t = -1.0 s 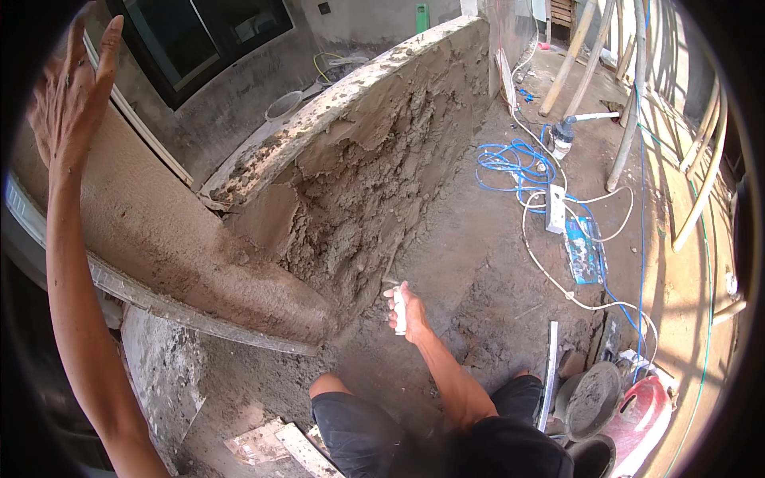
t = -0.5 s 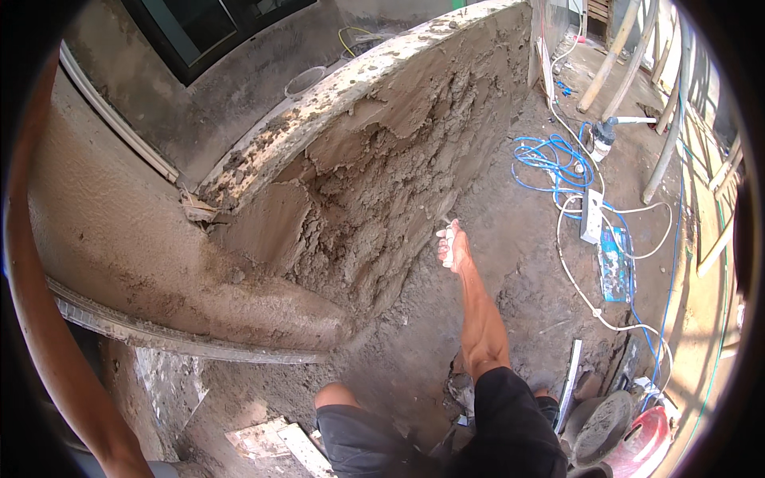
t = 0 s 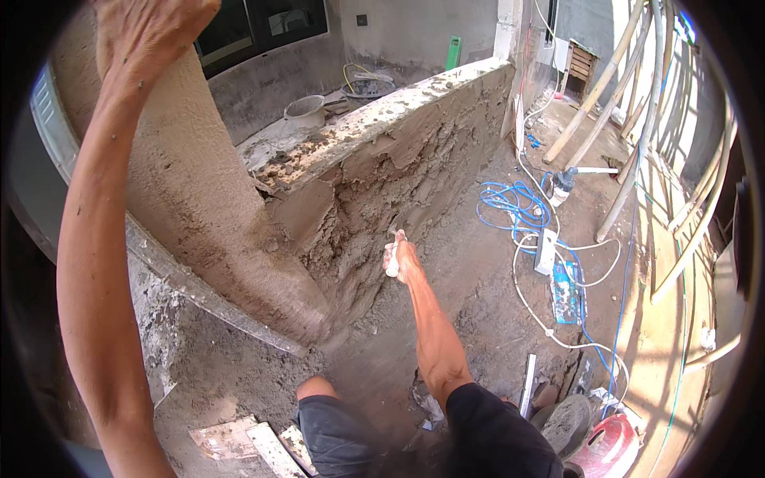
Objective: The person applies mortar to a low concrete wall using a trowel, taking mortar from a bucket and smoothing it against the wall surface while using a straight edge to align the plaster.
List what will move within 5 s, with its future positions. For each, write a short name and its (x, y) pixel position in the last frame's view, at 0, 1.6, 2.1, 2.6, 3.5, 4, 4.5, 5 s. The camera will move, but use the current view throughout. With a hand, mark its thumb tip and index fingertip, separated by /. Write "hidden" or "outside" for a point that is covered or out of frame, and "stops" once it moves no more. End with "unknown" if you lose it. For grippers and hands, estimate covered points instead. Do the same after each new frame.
white-handled trowel: (392, 249) (562, 450) (553, 440) (565, 448) (443, 241) (476, 412) (589, 429) (583, 414)
right hand: (401, 229)/(388, 247) (556, 461)/(558, 463) (552, 439)/(546, 448) (563, 452)/(553, 460) (425, 246)/(444, 247) (470, 423)/(479, 407) (589, 438)/(590, 437) (576, 428)/(575, 429)

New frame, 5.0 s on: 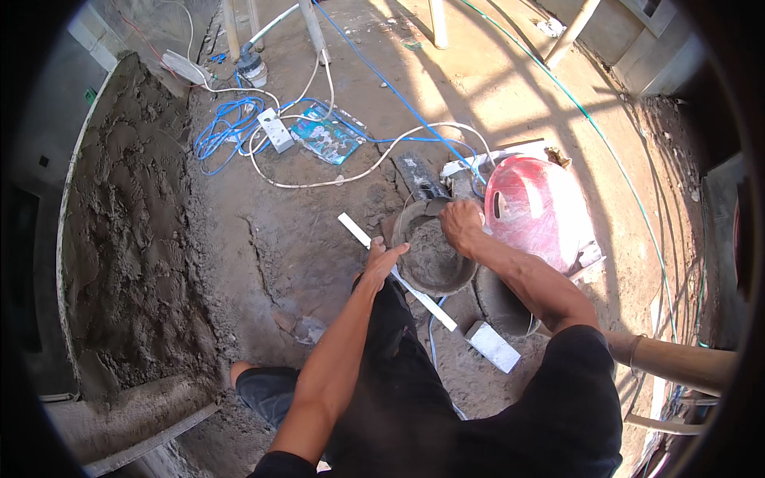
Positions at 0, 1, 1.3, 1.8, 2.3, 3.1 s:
white-handled trowel: (439, 212) (423, 287) (431, 284) (445, 297) (358, 268) (178, 470)
gray bucket of mortar: (434, 247) (426, 252) stops
left hand: (408, 245)/(379, 240) (391, 254)/(386, 240) (391, 253)/(379, 236) (244, 252)/(214, 224) unknown
right hand: (447, 229)/(448, 229) (422, 293)/(429, 300) (429, 295)/(434, 292) (449, 306)/(449, 311) (354, 272)/(348, 256) outside/(181, 463)

